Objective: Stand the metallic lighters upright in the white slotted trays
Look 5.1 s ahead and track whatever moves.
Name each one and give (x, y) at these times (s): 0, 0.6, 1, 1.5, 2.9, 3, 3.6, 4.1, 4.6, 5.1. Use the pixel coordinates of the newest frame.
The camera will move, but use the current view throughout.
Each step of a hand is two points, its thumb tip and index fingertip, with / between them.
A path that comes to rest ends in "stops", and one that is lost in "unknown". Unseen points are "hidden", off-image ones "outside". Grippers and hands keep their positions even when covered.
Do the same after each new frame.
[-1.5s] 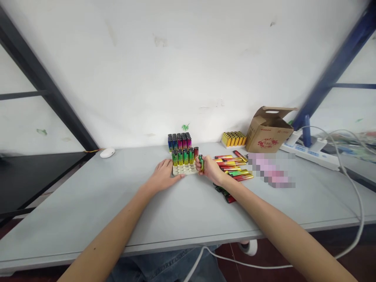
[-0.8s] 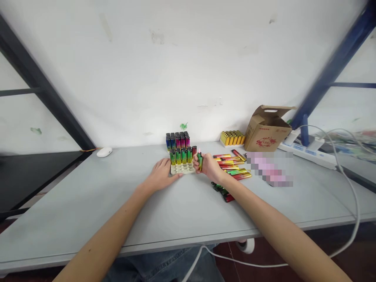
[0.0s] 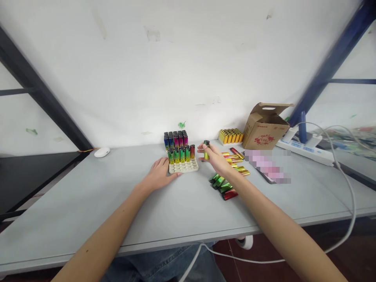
green-gold metallic lighter: (206, 150) (198, 153) (195, 156) stops
green-gold metallic lighter: (215, 179) (215, 179) (215, 179) (215, 179) (215, 179) (215, 179) (208, 171) (201, 160) (196, 159) (194, 165)
right hand: (202, 144)/(200, 147) (197, 154)/(195, 149) (198, 156)/(197, 151) (209, 155)/(208, 152) (206, 159)/(205, 154) (208, 164)/(206, 158) (207, 177)/(207, 172) (202, 152)/(198, 158) (199, 149)/(196, 157) (195, 158)/(194, 164)

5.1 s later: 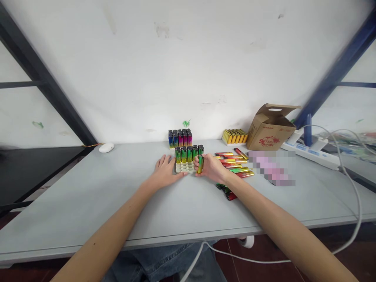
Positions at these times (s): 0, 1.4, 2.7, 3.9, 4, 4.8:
green-gold metallic lighter: (200, 164) (198, 164) (185, 161) (179, 158) stops
green-gold metallic lighter: (221, 186) (221, 186) (221, 186) (221, 186) (221, 186) (213, 179)
right hand: (201, 157)/(199, 162) (198, 154)/(190, 157) (192, 162)/(187, 153) (213, 153)/(209, 152) (218, 152)/(215, 152) (199, 176)/(202, 171)

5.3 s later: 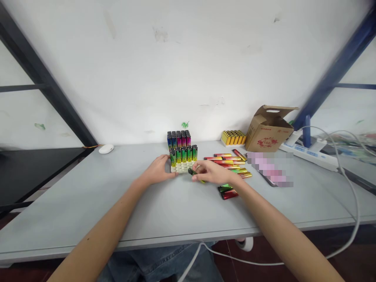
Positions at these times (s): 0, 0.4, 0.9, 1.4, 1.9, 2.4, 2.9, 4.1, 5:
green-gold metallic lighter: (197, 175) (197, 160) (194, 168) (198, 162) (205, 161) (203, 161) (201, 163) (185, 160) (184, 162)
left hand: (178, 173)/(174, 158) (178, 173)/(174, 159) (178, 173)/(175, 160) (178, 173)/(175, 159) (179, 173)/(175, 159) (179, 173)/(175, 159) (179, 173)/(175, 159) (185, 178)/(182, 159) (185, 178)/(181, 161)
right hand: (192, 178)/(195, 175) (200, 150)/(195, 156) (196, 153)/(193, 164) (197, 152)/(199, 167) (204, 154)/(206, 163) (203, 157)/(204, 163) (200, 156)/(198, 165) (191, 164)/(187, 157) (193, 164)/(186, 153)

